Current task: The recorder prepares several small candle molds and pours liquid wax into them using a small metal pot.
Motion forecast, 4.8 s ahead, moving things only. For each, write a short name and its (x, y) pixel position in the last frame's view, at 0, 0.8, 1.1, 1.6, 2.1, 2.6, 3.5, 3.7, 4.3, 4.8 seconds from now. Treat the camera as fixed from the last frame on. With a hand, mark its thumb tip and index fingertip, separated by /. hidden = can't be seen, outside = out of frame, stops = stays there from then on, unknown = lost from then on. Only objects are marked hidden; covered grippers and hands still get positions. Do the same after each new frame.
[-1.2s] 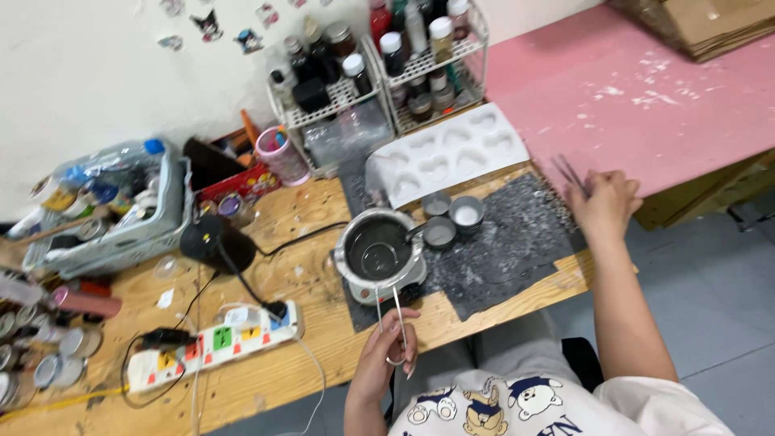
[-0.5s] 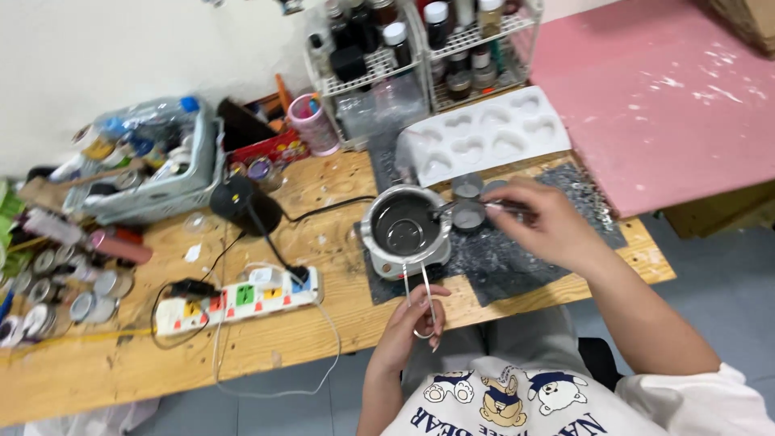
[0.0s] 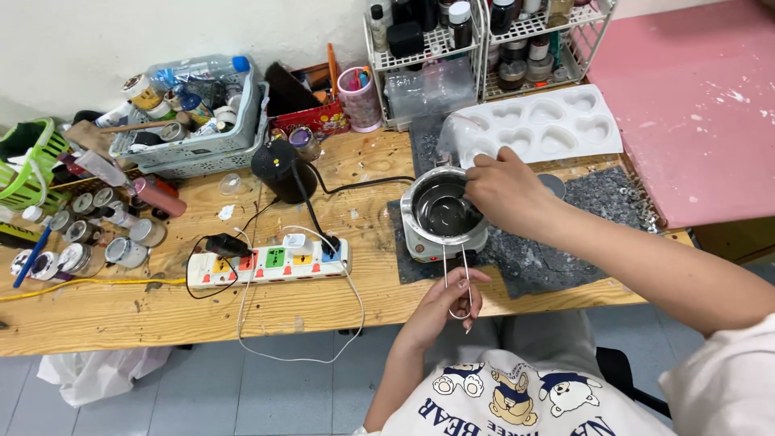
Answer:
metal tweezers: (534, 202) (498, 207) (503, 208) (504, 210) (504, 210) (506, 210) (492, 186) (487, 170) (599, 146) (621, 195)
small metal candle cup: (447, 216) (464, 210) (467, 210) (471, 212) (471, 213) (471, 212) (457, 194) (458, 180) (566, 161) (578, 212)
right hand: (473, 204)/(483, 202) (514, 227)/(516, 217) (519, 226)/(519, 216) (520, 228)/(520, 218) (519, 227)/(520, 218) (520, 227)/(521, 219) (499, 194)/(504, 189) (495, 180)/(500, 177) (619, 150)/(614, 155) (615, 207)/(631, 209)

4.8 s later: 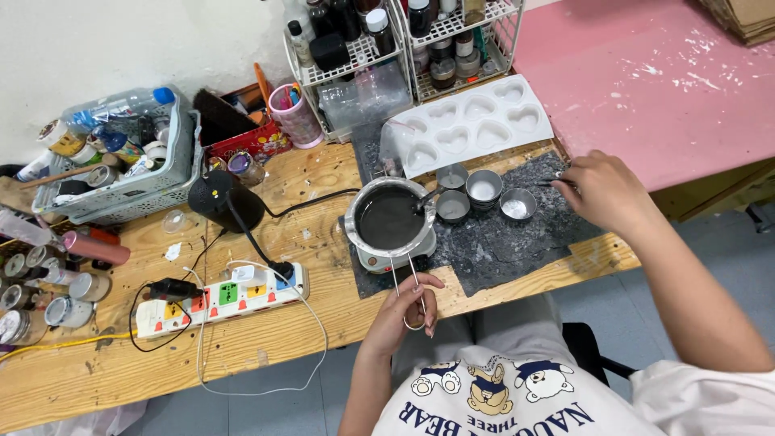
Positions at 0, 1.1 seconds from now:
metal tweezers: (555, 182) (538, 209)
dark-handled stirring spoon: (426, 199) (420, 214)
right hand: (554, 192)/(569, 191) (429, 211)/(419, 201)

